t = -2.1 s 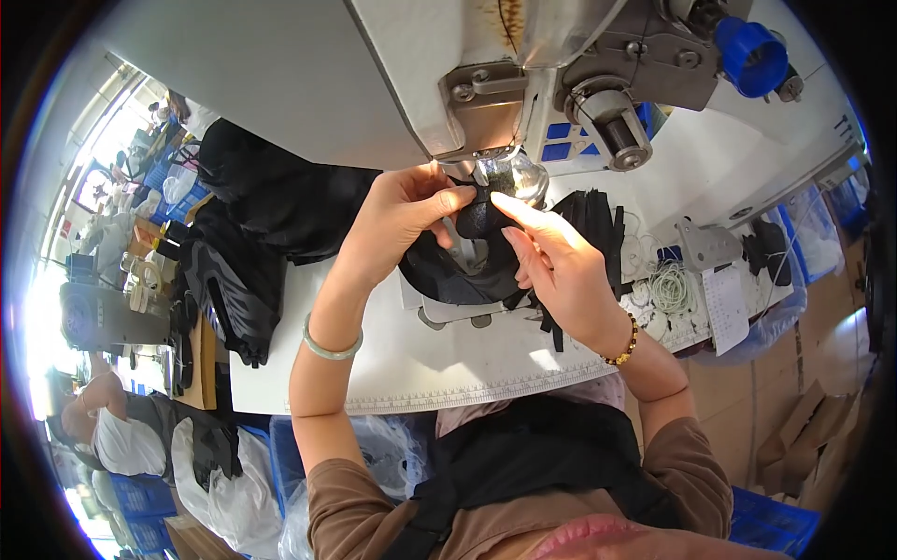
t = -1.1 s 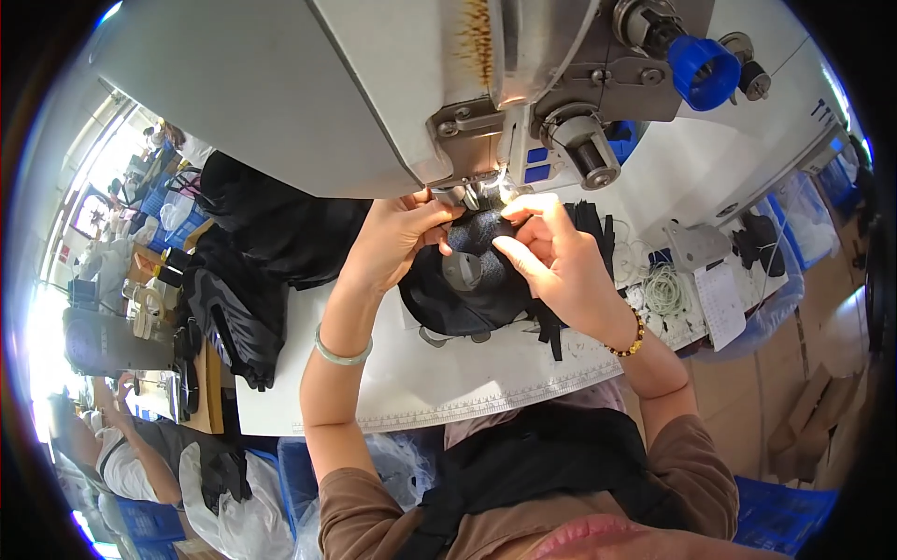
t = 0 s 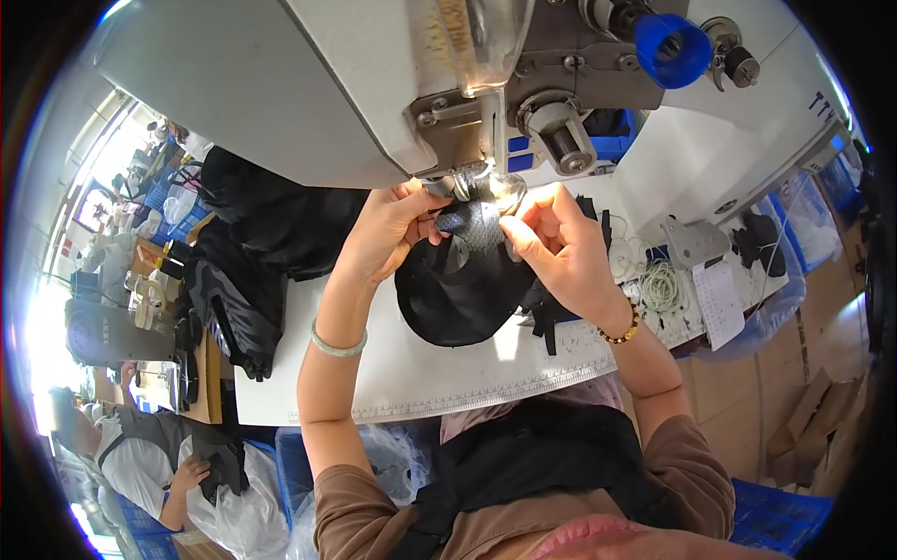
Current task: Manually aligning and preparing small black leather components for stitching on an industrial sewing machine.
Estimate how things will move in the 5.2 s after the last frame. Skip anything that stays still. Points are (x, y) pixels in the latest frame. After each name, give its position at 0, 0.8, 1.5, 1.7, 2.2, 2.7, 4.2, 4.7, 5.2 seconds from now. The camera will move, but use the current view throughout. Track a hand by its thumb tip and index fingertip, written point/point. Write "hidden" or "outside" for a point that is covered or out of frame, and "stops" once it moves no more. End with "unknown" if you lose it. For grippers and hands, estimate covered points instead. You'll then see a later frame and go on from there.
black shoe upper: (462, 280) (350, 344) (377, 343) (384, 342) (372, 369) (243, 333) hidden hidden hidden
stack of black and grey shoe uppers: (235, 297) (235, 297) (235, 297) (235, 297) (235, 297) (235, 297) (250, 286) (250, 285) (246, 300)
left hand: (443, 189)/(446, 195) (317, 425)/(333, 428) (406, 356)/(415, 350) (412, 363)/(416, 349) (322, 377)/(349, 354) (226, 380)/(230, 374) (203, 281)/(228, 267) (204, 308)/(229, 289) (184, 267)/(210, 246)
right hand: (507, 232)/(523, 221) (361, 307)/(361, 297) (441, 362)/(422, 372) (457, 366)/(438, 382) (443, 431)/(424, 424) (304, 408)/(293, 396) (251, 313)/(244, 287) stops

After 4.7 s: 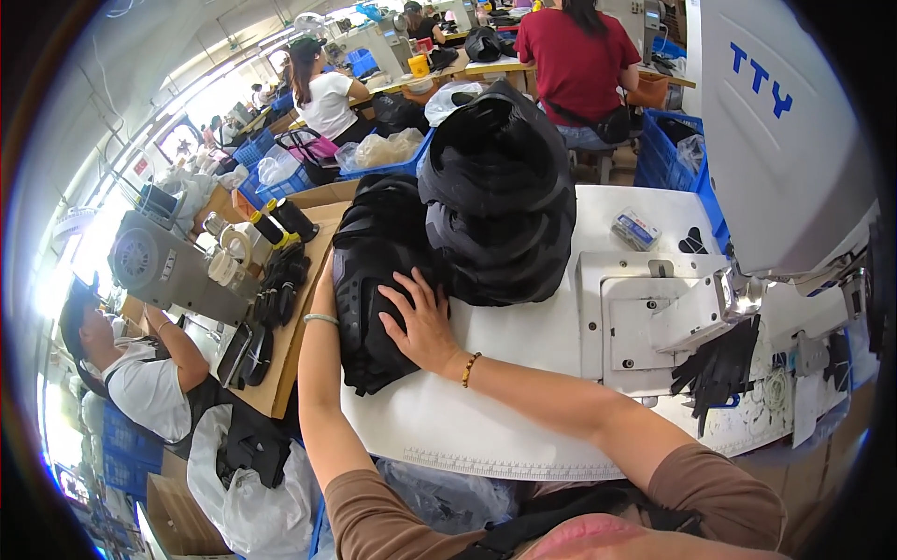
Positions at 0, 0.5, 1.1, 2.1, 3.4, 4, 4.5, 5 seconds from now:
stack of black and grey shoe uppers: (385, 284) (378, 299) (363, 363) outside hidden hidden hidden hidden
black shoe upper: hidden hidden hidden hidden hidden hidden (473, 137) (712, 369)
left hand: (315, 289)/(351, 278) (306, 233)/(345, 222) (337, 401)/(346, 373) outside outside (561, 111)/(521, 87) (469, 92)/(432, 79) (616, 385)/(593, 372)
right hand: (384, 319)/(385, 288) (387, 322)/(386, 292) (395, 314)/(386, 292) outside (404, 519)/(385, 499) (609, 447)/(598, 439) (633, 433)/(624, 424) (660, 437)/(667, 354)

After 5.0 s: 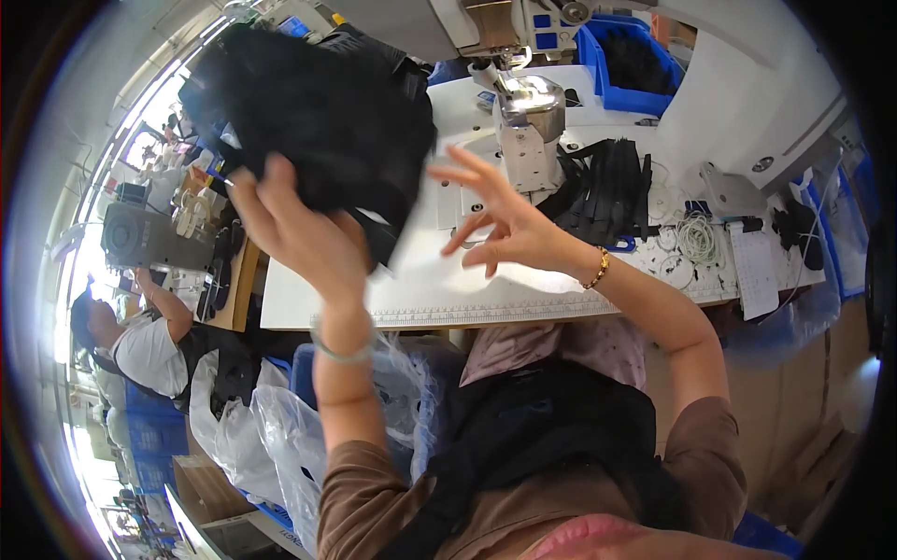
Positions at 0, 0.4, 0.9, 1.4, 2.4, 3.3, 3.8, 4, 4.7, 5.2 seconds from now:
black shoe upper: (315, 126) (451, 188) (503, 132) (515, 127) (506, 128) (506, 128) (506, 128) (506, 128) (492, 156) (491, 150)
black webbing strip: hidden hidden hidden hidden (583, 207) (555, 196) (537, 216) (550, 209) (509, 133) (504, 127)
left hand: (272, 160)/(276, 162) (422, 150)/(459, 151) (487, 79)/(494, 73) (483, 168)/(475, 165) (572, 210)/(582, 185) (544, 199)/(547, 195) (515, 208)/(514, 219) (531, 205)/(530, 210) (488, 115)/(489, 131) (489, 112)/(486, 129)
right hand: (463, 251)/(447, 169) (476, 206)/(468, 210) (526, 132)/(518, 147) (634, 174)/(637, 174) (600, 211)/(597, 210) (560, 212)/(571, 191) (547, 235)/(545, 204) (557, 229)/(553, 201) (524, 156)/(539, 145) (527, 160)/(521, 126)

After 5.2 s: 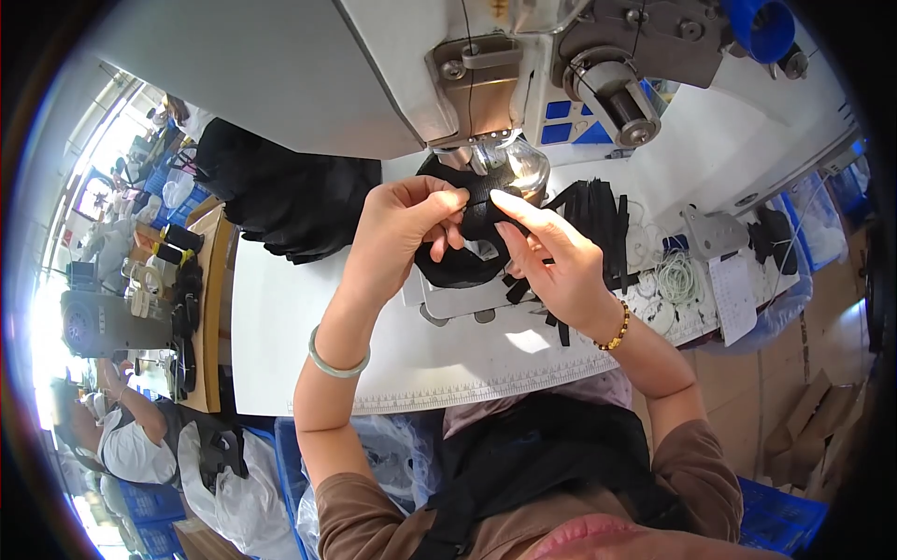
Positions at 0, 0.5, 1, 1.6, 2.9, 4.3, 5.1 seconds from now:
black shoe upper: (465, 235) (466, 239) (464, 237) (471, 230) (395, 333) (202, 336) (236, 277)
left hand: (460, 189)/(457, 208) (468, 188)/(468, 195) (465, 179)/(469, 179) (453, 165)/(462, 168) (387, 339)/(381, 320) (145, 274)/(150, 269) (244, 293)/(239, 289)
right hand: (505, 239)/(498, 202) (505, 241)/(498, 203) (498, 236)/(497, 189) (515, 220)/(543, 198) (410, 308)/(391, 283) (456, 342)/(437, 338) (455, 343)/(438, 339)

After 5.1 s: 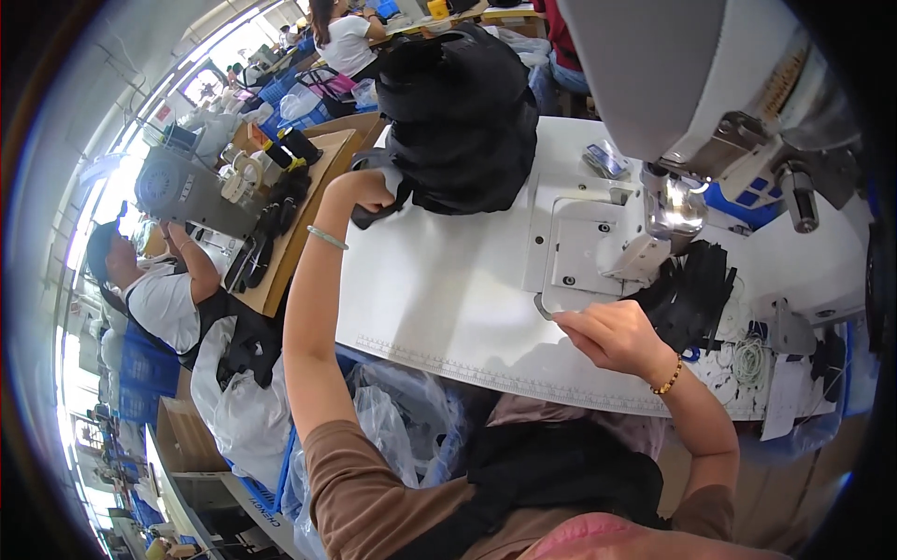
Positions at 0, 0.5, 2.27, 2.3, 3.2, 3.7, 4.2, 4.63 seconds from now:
black shoe upper: (378, 189) (402, 195) (412, 189) stops
black shoe upper: hidden hidden (417, 34) (416, 50) (631, 224) (610, 216) (624, 228) (624, 228)
left hand: (377, 207)/(372, 202) (426, 183)/(402, 195) (407, 54)/(394, 59) (406, 73)/(397, 79) (637, 170)/(636, 186) (609, 326)/(635, 336) (633, 455)/(657, 453) (655, 453)/(666, 457)
right hand: (572, 330)/(564, 319) (579, 330)/(570, 318) (579, 324)/(576, 299) (587, 317)/(586, 288) (669, 242)/(654, 247) (664, 241)/(652, 249) (712, 291)/(706, 280) (741, 348)/(748, 340)

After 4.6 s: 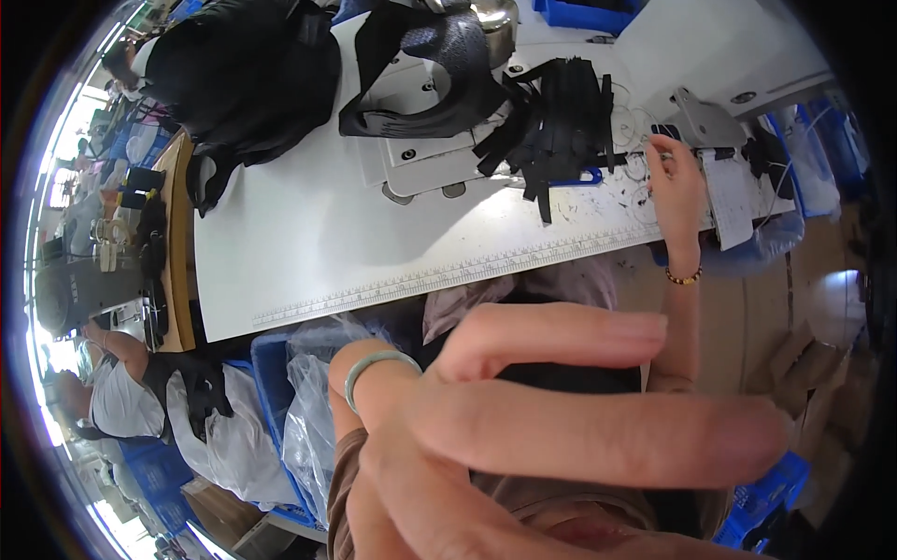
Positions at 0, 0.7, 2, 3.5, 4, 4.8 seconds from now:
black shoe upper: (428, 77) (428, 77) (428, 77) (428, 77) (428, 77) (421, 100)
black webbing strip: hidden (629, 121) (548, 146) (511, 161) (504, 147) (414, 38)
left hand: (493, 438)/(572, 374) (594, 542)/(630, 492) (512, 164)/(548, 135) (494, 159)/(498, 146) (468, 147)/(473, 150) (374, 44)/(383, 52)
right hand: (646, 150)/(650, 139) (625, 133)/(635, 140) (561, 164)/(551, 159) (529, 168)/(540, 138) (523, 164)/(514, 121) (472, 56)/(499, 53)

